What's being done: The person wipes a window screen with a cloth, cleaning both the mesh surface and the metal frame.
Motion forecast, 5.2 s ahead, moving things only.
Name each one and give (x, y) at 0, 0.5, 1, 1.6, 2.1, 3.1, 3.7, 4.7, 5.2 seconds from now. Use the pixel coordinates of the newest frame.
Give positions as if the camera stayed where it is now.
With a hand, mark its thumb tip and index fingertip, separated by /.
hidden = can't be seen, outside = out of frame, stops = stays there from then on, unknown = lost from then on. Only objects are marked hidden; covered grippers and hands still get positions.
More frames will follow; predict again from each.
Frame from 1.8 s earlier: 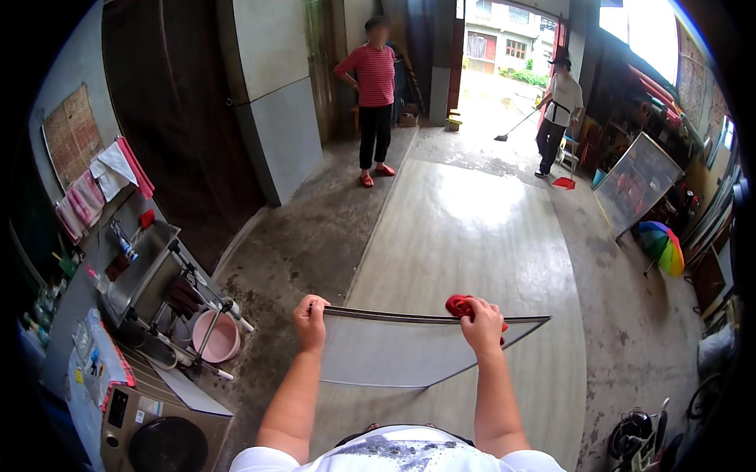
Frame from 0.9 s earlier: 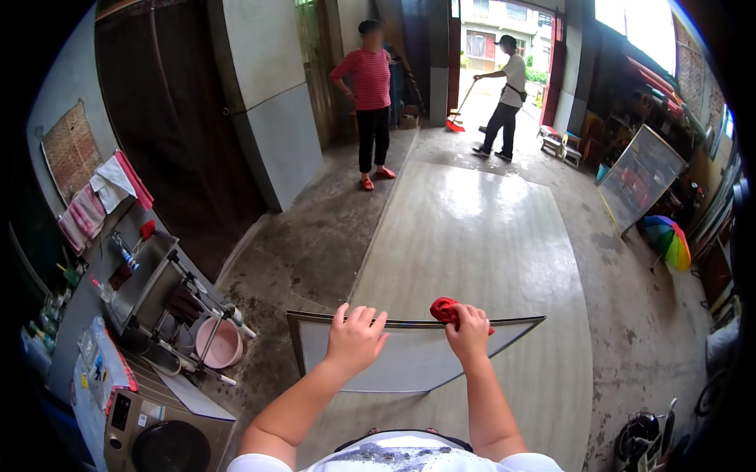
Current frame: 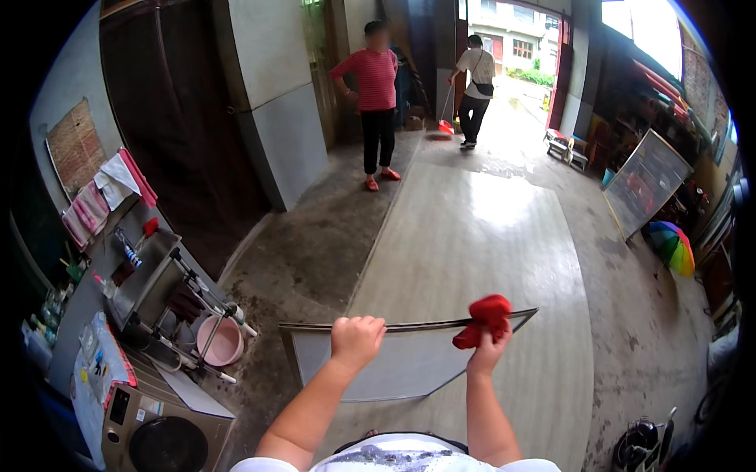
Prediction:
metal-framed mesh window screen: (387, 366) (390, 367) (401, 368) (408, 369) (420, 367) (400, 375) (389, 374) (394, 364) (400, 361)
red cloth: (486, 320) (493, 350) (449, 341) (411, 332) (429, 332) (407, 348) (426, 348) (478, 339) (473, 348)
left hand: (383, 329)/(380, 329) (387, 326)/(387, 323) (402, 327)/(402, 323) (388, 319)/(388, 315) (393, 319)/(392, 314) (400, 333)/(394, 326) (388, 337)/(385, 325) (386, 322)/(393, 316) (388, 315)/(394, 311)
right hand: (485, 329)/(499, 318) (509, 349)/(502, 339) (460, 337)/(457, 334) (424, 321)/(425, 320) (433, 326)/(441, 324) (410, 341)/(415, 336) (437, 339)/(435, 336) (500, 329)/(496, 319) (478, 329)/(482, 315)

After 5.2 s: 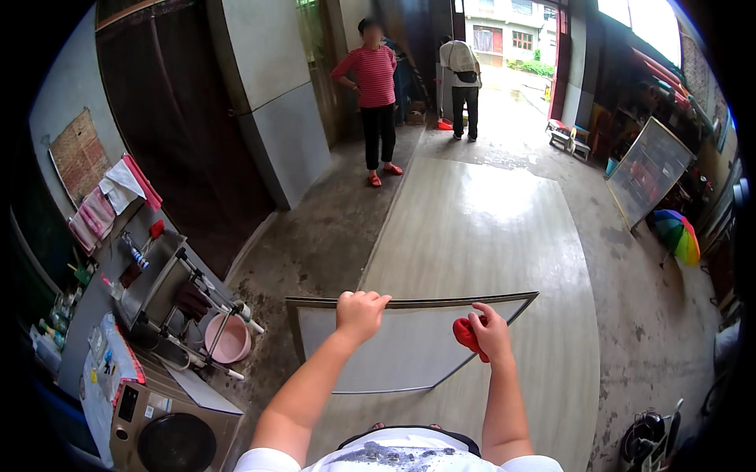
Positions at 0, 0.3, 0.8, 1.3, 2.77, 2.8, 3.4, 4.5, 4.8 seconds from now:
metal-framed mesh window screen: (396, 349) (391, 344) (400, 343) (396, 353) (402, 333) (402, 332) (444, 301) (469, 296) (456, 291)
red cloth: (469, 336) (453, 333) (454, 329) (445, 329) (483, 334) (488, 332) (494, 315) (469, 248) (514, 258)
left hand: (383, 304)/(389, 300) (382, 296)/(387, 293) (385, 295)/(390, 290) (400, 303)/(394, 299) (389, 296)/(384, 291) (386, 293)/(381, 289) (361, 265)/(363, 266) (359, 302)/(360, 302) (358, 316)/(355, 314)
right hand: (473, 317)/(478, 303) (455, 316)/(460, 289) (452, 310)/(457, 287) (444, 309)/(447, 304) (508, 324)/(496, 312) (511, 325)/(499, 312) (517, 313)/(512, 300) (461, 266)/(474, 243) (511, 257)/(532, 239)

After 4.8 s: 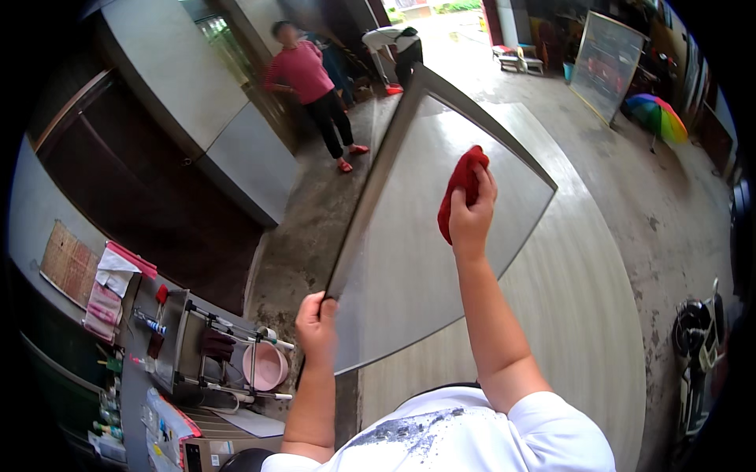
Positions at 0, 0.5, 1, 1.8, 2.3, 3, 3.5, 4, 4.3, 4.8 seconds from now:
metal-framed mesh window screen: (419, 242) (418, 257) (416, 226) (430, 193) (403, 204) (398, 209) (398, 204) (385, 197) (386, 194) (393, 185)
red cloth: (462, 189) (450, 178) (532, 201) (420, 201) (485, 153) (393, 172) (394, 169) (433, 215) (409, 254) (400, 261)
left hand: (331, 297)/(332, 297) (350, 297)/(344, 296) (297, 305)/(299, 304) (254, 294)/(260, 292) (237, 316)/(243, 311) (251, 310)/(257, 308) (261, 296)/(267, 294) (257, 283)/(264, 281) (251, 273)/(258, 271) (235, 271)/(244, 263)
right hand: (459, 189)/(473, 163) (443, 191)/(456, 164) (536, 190)/(550, 180) (404, 223)/(398, 206) (477, 171)/(486, 144) (389, 192)/(373, 167) (387, 195)/(370, 172) (428, 236)/(431, 213) (404, 268)/(397, 255) (400, 268)/(391, 260)

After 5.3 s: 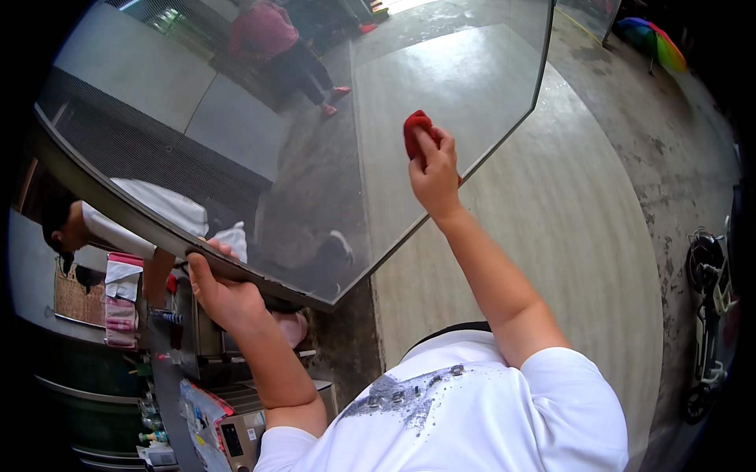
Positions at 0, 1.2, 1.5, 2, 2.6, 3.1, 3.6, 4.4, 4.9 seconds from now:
metal-framed mesh window screen: (337, 112) (353, 105) (351, 100) (353, 92) (355, 93) (359, 85) (359, 85) (385, 64) (368, 79)
red cloth: (419, 137) (414, 188) (498, 105) (471, 86) (493, 78) (553, 70) (534, 45) (253, 67) outside
left hand: (186, 259)/(199, 244) (168, 290)/(176, 269) (154, 311)/(163, 295) (163, 312)/(170, 294) (171, 305)/(178, 288) (172, 306)/(178, 290) (181, 308)/(184, 290) (212, 284)/(219, 269) (214, 304)/(225, 293)
right hand: (411, 163)/(405, 136) (402, 210)/(393, 197) (487, 121)/(496, 95) (477, 103)/(468, 73) (483, 103)/(474, 73) (546, 60)/(552, 42) (526, 56)/(529, 33) (203, 154)/(192, 156) unknown

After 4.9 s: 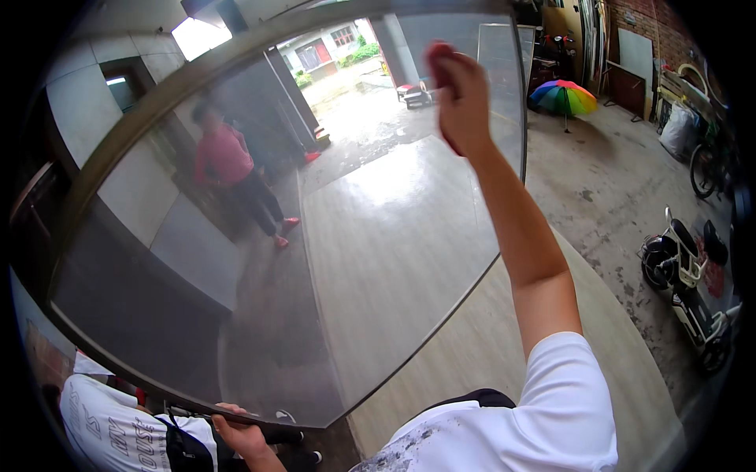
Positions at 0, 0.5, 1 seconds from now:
metal-framed mesh window screen: (325, 224) (325, 209) (301, 217)
red cloth: (444, 83) (406, 206) (512, 202)
left hand: (211, 414)/(219, 405) (204, 406)/(208, 394) (201, 423)/(204, 413)
right hand: (445, 86)/(437, 64) (407, 223)/(394, 207) (517, 188)/(526, 175)

